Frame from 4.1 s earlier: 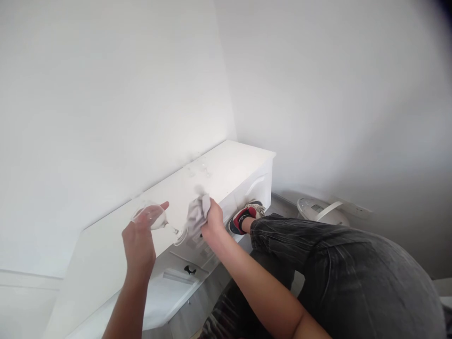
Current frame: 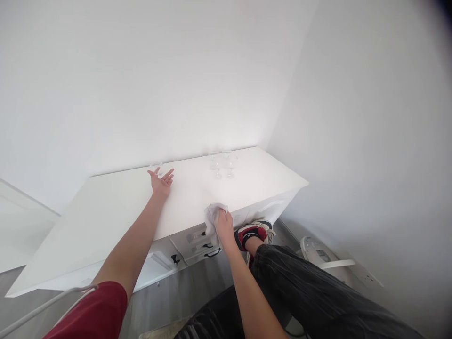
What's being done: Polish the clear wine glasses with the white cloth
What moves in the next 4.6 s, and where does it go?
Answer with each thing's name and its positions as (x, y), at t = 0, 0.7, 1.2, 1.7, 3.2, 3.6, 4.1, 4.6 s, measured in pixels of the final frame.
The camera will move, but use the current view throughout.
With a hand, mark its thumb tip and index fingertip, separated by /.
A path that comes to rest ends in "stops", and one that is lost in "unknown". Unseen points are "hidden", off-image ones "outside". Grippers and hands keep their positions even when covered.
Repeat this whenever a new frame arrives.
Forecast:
white cloth: (213, 218) (220, 195) (210, 207) (207, 204) (210, 202) (220, 195) (237, 186) (225, 184)
clear wine glass: (157, 171) (197, 189) (203, 196) (203, 201) (208, 194) (217, 192) (215, 180) (211, 184)
left hand: (146, 169)/(160, 168) (207, 195)/(210, 182) (207, 204)/(214, 189) (209, 201)/(215, 192) (207, 186)/(206, 190) (212, 194)/(213, 194) (204, 183)/(205, 189) (206, 189)/(205, 197)
right hand: (222, 209)/(214, 210) (226, 192)/(227, 193) (212, 211)/(226, 187) (209, 209)/(217, 191) (216, 206)/(218, 189) (223, 190)/(229, 180) (238, 184)/(241, 176) (220, 178)/(220, 172)

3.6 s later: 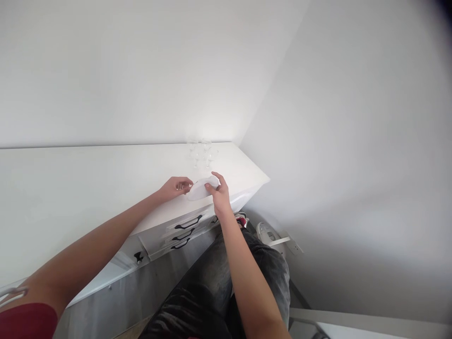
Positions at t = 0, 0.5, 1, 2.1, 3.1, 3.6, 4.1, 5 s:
white cloth: (201, 188) (220, 180) (208, 178) (202, 167) (182, 167) (179, 184) stops
clear wine glass: (202, 186) (202, 174) (199, 180) (196, 171) (183, 173) (178, 173) (180, 172) (173, 169)
left hand: (192, 187)/(192, 187) (184, 175)/(184, 182) (187, 182)/(184, 190) (185, 179)/(180, 189) (186, 180)/(190, 179) (173, 168)/(185, 166) (173, 170)/(182, 165) (167, 168)/(177, 164)
right hand: (206, 184)/(211, 174) (222, 178)/(224, 171) (205, 171)/(203, 164) (204, 158)/(199, 159) (177, 167)/(184, 162) (179, 179)/(178, 182) (176, 180)/(176, 176) (172, 180)/(171, 183)

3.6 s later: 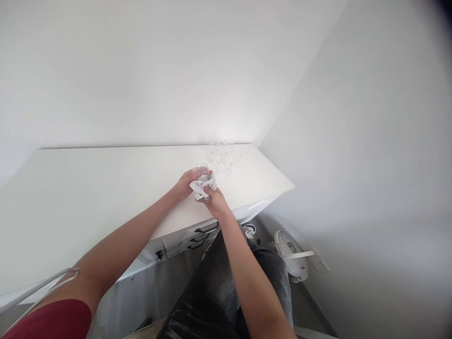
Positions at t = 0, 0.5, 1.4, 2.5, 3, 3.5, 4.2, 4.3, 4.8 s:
white cloth: (202, 187) (199, 190) (200, 190) (212, 178) (208, 181) (205, 182) (236, 180) stops
clear wine glass: (201, 176) (204, 174) (206, 169) (204, 163) (201, 160) (208, 169) (239, 166) stops
left hand: (198, 171)/(208, 169) (198, 173)/(206, 168) (192, 171)/(200, 167) (195, 172)/(195, 160) (194, 169)/(191, 156) (204, 181)/(203, 161) (209, 183)/(193, 187) (209, 185)/(194, 187) (184, 207)/(183, 203)
right hand: (202, 183)/(201, 185) (200, 183)/(199, 179) (196, 184)/(194, 186) (212, 174)/(209, 175) (205, 180)/(205, 178) (202, 184)/(201, 185) (233, 177)/(234, 182) stops

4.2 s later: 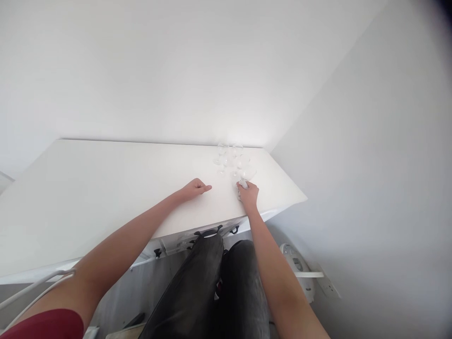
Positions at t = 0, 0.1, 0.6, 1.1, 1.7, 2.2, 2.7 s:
left hand: (212, 187)/(195, 189) (212, 189)/(196, 190) (184, 209)/(184, 205) (180, 213)/(182, 201) stops
right hand: (239, 183)/(239, 188) (239, 183)/(240, 188) (240, 184)/(238, 187) (240, 186)/(240, 185) (242, 191)/(244, 188) (241, 191)/(244, 188) (237, 189)/(248, 186)

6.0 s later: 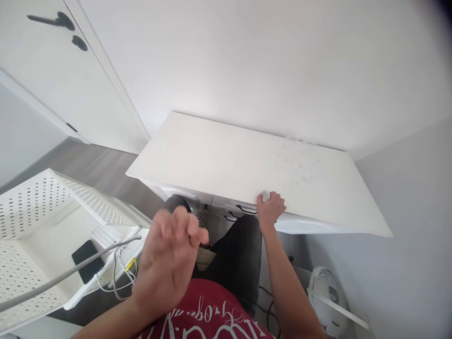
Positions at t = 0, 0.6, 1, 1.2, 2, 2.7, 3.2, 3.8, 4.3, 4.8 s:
white cloth: (266, 196) (281, 190) (288, 183) (296, 180) (301, 182) (297, 185) (249, 178) (276, 183) (298, 187) (297, 168)
clear wine glass: (289, 142) (289, 142) (289, 142) (289, 142) (289, 140) hidden hidden hidden (178, 131) (179, 128)
clear wine glass: (308, 171) (308, 171) (308, 171) (308, 171) (308, 171) (308, 171) (308, 171) (308, 171) (308, 171) (304, 159)
clear wine glass: (285, 154) (285, 154) (285, 154) (285, 154) (286, 152) (229, 143) (190, 151) (187, 151) (189, 139) (191, 136)
clear wine glass: (302, 159) (302, 159) (302, 159) (302, 159) (302, 159) (302, 159) (302, 159) (302, 159) (302, 159) (309, 146)
right hand: (263, 195)/(266, 198) (275, 188)/(291, 187) (280, 180)/(293, 183) (286, 177)/(303, 181) (298, 172)/(302, 173) (298, 176)/(297, 182) (241, 169)/(244, 169) unknown

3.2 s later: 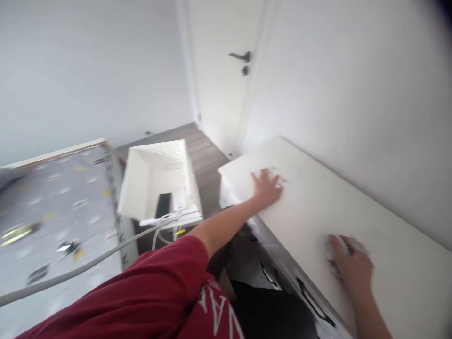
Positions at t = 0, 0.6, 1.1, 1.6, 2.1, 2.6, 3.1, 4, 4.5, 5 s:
white cloth: (337, 256) (385, 301) outside outside (382, 273) (326, 237) (293, 209) (297, 210) (308, 226) (306, 263)
clear wine glass: hidden hidden (280, 155) (284, 153) (281, 155) (282, 156) (280, 157) (275, 165) stops
clear wine glass: outside outside outside outside (410, 274) (343, 235) (304, 204) (306, 205) (323, 225) (290, 299)
clear wine glass: (280, 178) (276, 176) (286, 166) (290, 164) (289, 166) (291, 167) (291, 168) (283, 175) (290, 177) (290, 177)
clear wine glass: outside outside outside outside (430, 260) (351, 220) (312, 192) (313, 191) (307, 193) (307, 193)
left hand: (282, 188)/(278, 177) (279, 185)/(275, 175) (287, 179)/(278, 167) (289, 178)/(280, 165) (288, 178)/(278, 167) (287, 178)/(278, 166) (287, 177)/(279, 166) (276, 183)/(273, 171) (275, 187)/(277, 183) (288, 267)/(295, 260)

